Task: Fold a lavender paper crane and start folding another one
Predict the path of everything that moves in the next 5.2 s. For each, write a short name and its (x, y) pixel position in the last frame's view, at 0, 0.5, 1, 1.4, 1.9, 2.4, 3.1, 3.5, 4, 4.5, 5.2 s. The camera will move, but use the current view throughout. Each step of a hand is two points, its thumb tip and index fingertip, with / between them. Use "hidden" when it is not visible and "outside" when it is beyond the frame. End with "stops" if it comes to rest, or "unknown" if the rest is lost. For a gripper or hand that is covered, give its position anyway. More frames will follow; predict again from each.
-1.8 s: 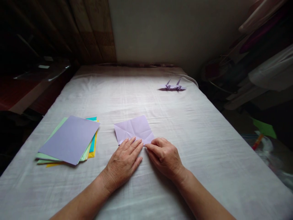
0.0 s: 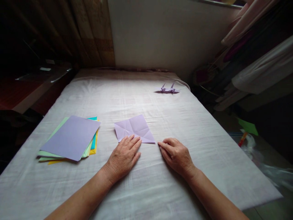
left hand: (139, 152)/(142, 141) (139, 152)/(142, 141) (138, 153)/(142, 142) (122, 156)/(126, 144) (120, 154)/(122, 144) (120, 151)/(119, 143) (135, 152)/(135, 141) (134, 148)/(134, 138) (132, 142)/(133, 136) (127, 149)/(132, 139) (124, 155)/(130, 146)
right hand: (162, 146)/(157, 144) (150, 147)/(145, 142) (148, 148)/(144, 143) (148, 148)/(144, 143) (148, 148)/(144, 143) (148, 148)/(144, 143) (154, 125)/(147, 120) (153, 121)/(144, 117) (151, 137)/(151, 140) (148, 137)/(147, 138) (139, 131)/(141, 132)

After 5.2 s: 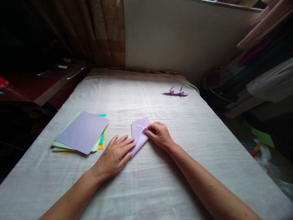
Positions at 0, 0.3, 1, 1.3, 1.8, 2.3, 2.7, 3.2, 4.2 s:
left hand: (130, 153)/(136, 145) (132, 155)/(136, 145) (133, 154)/(139, 148) (134, 154)/(140, 148) (135, 155)/(142, 147) (136, 154)/(142, 147) (136, 155)/(142, 148) (136, 155)/(142, 148) (128, 171)/(134, 162)
right hand: (146, 131)/(147, 132) (146, 131)/(146, 130) (146, 129)/(146, 127) (146, 130)/(146, 127) (146, 129)/(146, 127) (146, 130)/(148, 132) (141, 141)/(146, 132) (155, 127)/(157, 122) (139, 148)/(135, 134)

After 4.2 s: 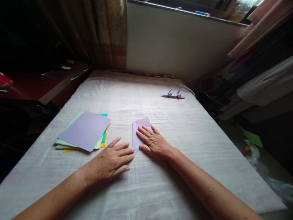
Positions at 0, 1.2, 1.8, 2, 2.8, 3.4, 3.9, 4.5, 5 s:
creased lavender origami paper: (141, 132) (142, 133) (144, 136) (142, 136) (141, 138) (141, 143) (147, 140) (139, 131) (142, 135)
left hand: (130, 167)/(136, 159) (140, 135)/(145, 132) (143, 140)/(142, 135) (134, 139)/(135, 137) (131, 150)/(132, 143) (129, 157)/(136, 155) (132, 153)/(142, 150) (133, 144)/(138, 141) (143, 151)/(143, 143)
right hand: (140, 146)/(136, 133) (138, 190)/(128, 163) (151, 149)/(147, 140) (149, 152)/(145, 142) (149, 151)/(147, 138) (153, 144)/(150, 136) (160, 134)/(158, 131) (167, 131)/(162, 129) (154, 145)/(150, 147)

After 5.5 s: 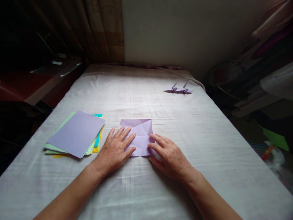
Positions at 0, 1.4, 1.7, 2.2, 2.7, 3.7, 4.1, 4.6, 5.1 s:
creased lavender origami paper: (137, 137) (140, 134) (141, 132) (136, 134) (137, 132) stops
left hand: (134, 147)/(135, 135) (130, 150)/(134, 142) (126, 144)/(131, 142) (129, 151)/(131, 151) (129, 142)/(134, 131) (142, 157)/(145, 145) stops
right hand: (153, 153)/(149, 147) (154, 144)/(150, 144) (160, 144)/(153, 135) (155, 145)/(151, 143) (154, 140)/(154, 143) (154, 139)/(155, 141) (154, 138)/(155, 141) (154, 138)/(155, 140) (155, 138)/(156, 133)

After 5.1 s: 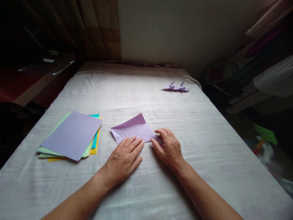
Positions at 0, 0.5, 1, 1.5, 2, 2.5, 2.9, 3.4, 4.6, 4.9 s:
creased lavender origami paper: (134, 130) (134, 130) (134, 129) (134, 130) (133, 130) (133, 131) (134, 132) (134, 132) (138, 135) (139, 136)
left hand: (141, 156)/(144, 144) (140, 155)/(145, 143) (141, 156)/(145, 143) (141, 156)/(145, 144) (148, 156)/(149, 142) (139, 160)/(139, 144) (124, 161)/(125, 145) (127, 160)/(126, 140) (137, 138)/(135, 125) (136, 140)/(138, 123)
right hand: (154, 138)/(154, 133) (149, 139)/(153, 130) (152, 139)/(154, 130) (160, 136)/(159, 130) (155, 137)/(156, 127) (154, 137)/(154, 129) (155, 138)/(154, 129) (154, 137)/(154, 129) (159, 142)/(149, 138) (150, 130)/(144, 130)

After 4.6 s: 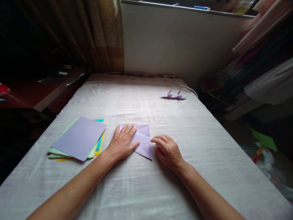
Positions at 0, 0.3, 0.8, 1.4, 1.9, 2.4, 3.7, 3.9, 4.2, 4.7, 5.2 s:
creased lavender origami paper: (139, 139) (140, 139) (138, 145) (138, 142) (137, 140) (137, 140) (138, 139) (138, 139) (137, 139) (138, 139) (136, 142)
left hand: (138, 141)/(136, 130) (137, 144)/(139, 127) (127, 156)/(132, 155) (122, 162)/(127, 160) (124, 159)/(126, 159) (124, 159)/(131, 156) (128, 163)/(134, 156) (128, 163)/(134, 156) (128, 163)/(134, 155) (128, 164)/(134, 156) (121, 179)/(128, 163)
right hand: (158, 145)/(149, 141) (149, 134)/(144, 134) (147, 154)/(144, 156) (146, 142)/(149, 145) (145, 141)/(148, 144) (145, 139)/(149, 144) (145, 139)/(148, 138) (143, 142)/(146, 136) (137, 148)/(145, 131) (146, 146)/(145, 131) (134, 162)/(133, 143)

